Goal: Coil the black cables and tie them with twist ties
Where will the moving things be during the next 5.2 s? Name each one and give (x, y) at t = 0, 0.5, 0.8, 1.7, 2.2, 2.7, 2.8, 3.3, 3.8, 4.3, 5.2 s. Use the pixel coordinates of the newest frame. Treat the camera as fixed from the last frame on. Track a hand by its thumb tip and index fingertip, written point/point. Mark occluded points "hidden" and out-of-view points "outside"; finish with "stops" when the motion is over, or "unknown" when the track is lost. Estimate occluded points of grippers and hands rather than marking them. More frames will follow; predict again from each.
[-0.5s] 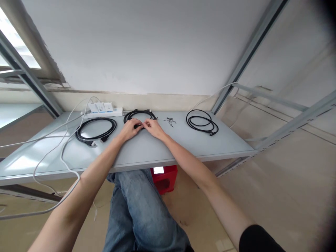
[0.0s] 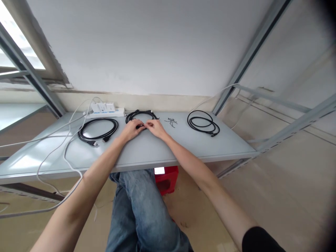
coiled black cable with large plugs: (98, 130) (98, 130) (98, 130) (98, 130) (98, 130) (98, 130) (98, 130) (98, 130) (99, 132) (102, 133) (137, 137)
left hand: (146, 127)/(144, 128) (140, 120)/(138, 124) (144, 123)/(143, 127) (147, 125)/(145, 124) (140, 124)/(140, 120) (139, 125)/(139, 121) (138, 126)/(139, 120) (123, 128)/(122, 120) (117, 131)/(115, 130) (119, 131)/(117, 132) (132, 148)/(128, 153)
right hand: (144, 123)/(147, 128) (166, 111)/(161, 111) (167, 113)/(165, 112) (166, 114)/(165, 111) (167, 120)/(165, 116) (162, 122)/(159, 118) (163, 123)/(159, 118) (163, 125)/(159, 119) (172, 121)/(171, 114) (190, 121)/(195, 116) (149, 128)/(146, 127)

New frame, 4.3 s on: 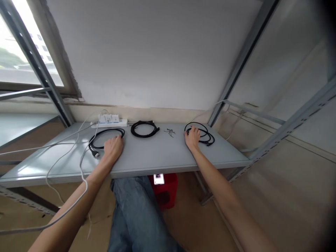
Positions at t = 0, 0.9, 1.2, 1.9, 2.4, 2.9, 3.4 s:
coiled black cable with large plugs: (107, 141) (140, 145) (128, 149) (135, 131) (122, 125) (105, 130) (100, 126)
left hand: (123, 139)/(121, 141) (135, 155)/(130, 159) (116, 155)/(110, 160) (133, 138)/(131, 138) (122, 124)/(116, 131) (95, 119)/(90, 131) (88, 116)/(87, 129)
right hand: (188, 132)/(191, 127) (150, 136)/(148, 136) (137, 155)/(146, 153) (137, 133)/(139, 135) (135, 136)/(130, 135) (151, 129)/(142, 124) (158, 126)/(155, 123)

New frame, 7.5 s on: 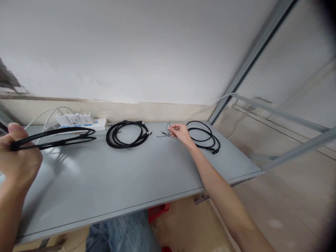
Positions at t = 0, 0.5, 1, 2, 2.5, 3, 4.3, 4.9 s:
coiled black cable with large plugs: hidden hidden (71, 142) (92, 138) (119, 119) (127, 139) (118, 137) (118, 137)
black twist tie: (169, 127) (168, 125) (167, 130) (173, 132) (179, 126) (146, 135) (134, 132) hidden
right hand: (167, 127)/(170, 131) (166, 126)/(168, 132) (169, 132)/(167, 132) (172, 129)/(171, 130) (176, 125)/(175, 126) (151, 136)/(148, 139) (137, 132)/(134, 134) (135, 132)/(133, 135)

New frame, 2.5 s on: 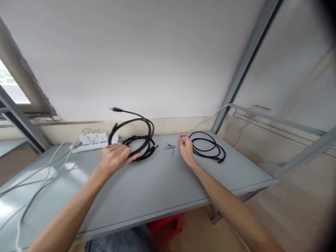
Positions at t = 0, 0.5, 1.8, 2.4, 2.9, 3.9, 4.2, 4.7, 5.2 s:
coiled black cable with large plugs: (131, 137) (137, 153) (129, 152) (130, 152) (129, 153) stops
black twist tie: (183, 138) (153, 148) (143, 146) hidden hidden hidden (137, 152) stops
left hand: (137, 153)/(122, 159) (149, 165)/(137, 165) (143, 158)/(137, 159) (143, 157)/(137, 158) (143, 159)/(138, 149) (140, 156)/(137, 158) (136, 154)/(133, 156) (135, 153)/(138, 149) (135, 152)/(135, 146)
right hand: (179, 137)/(179, 139) (158, 149)/(155, 152) (145, 146)/(143, 148) (144, 146)/(142, 149) (143, 151)/(142, 154) (142, 150)/(142, 154) (143, 158)/(138, 153) (136, 155)/(138, 149) (138, 151)/(135, 150)

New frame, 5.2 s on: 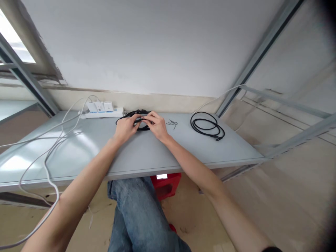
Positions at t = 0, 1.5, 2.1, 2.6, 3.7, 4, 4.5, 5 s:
left hand: (140, 122)/(139, 117) (145, 124)/(143, 126) (145, 126)/(143, 126) (144, 124)/(143, 124) (144, 125)/(144, 124) (144, 124)/(142, 122) (142, 126)/(141, 126) (144, 127)/(141, 127)
right hand: (143, 119)/(140, 118) (146, 121)/(144, 124) (146, 123)/(146, 124) (145, 122)/(146, 121) (146, 122)/(146, 124) (143, 120)/(147, 126) (143, 122)/(145, 128) (148, 123)/(148, 125)

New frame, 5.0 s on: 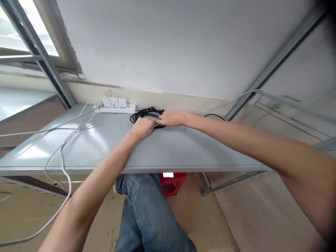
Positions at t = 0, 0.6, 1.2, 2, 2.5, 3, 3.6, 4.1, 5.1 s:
coiled black cable with large plugs: (145, 119) (144, 120) (145, 119) (146, 118) (130, 103) (122, 101) (108, 96) (152, 112) (153, 123)
black twist tie: hidden hidden hidden hidden hidden hidden (71, 76) (131, 104) (134, 121)
left hand: (157, 124)/(153, 125) (155, 124)/(152, 125) (155, 125)/(151, 126) (154, 123)/(154, 122) (134, 110)/(133, 108) unknown
right hand: (162, 122)/(160, 124) (157, 125)/(159, 125) (159, 124)/(163, 126) (163, 124)/(168, 125) (173, 111)/(169, 108) (153, 128)/(151, 127) (158, 123)/(152, 117) (167, 111)/(159, 115) (167, 109)/(165, 120)

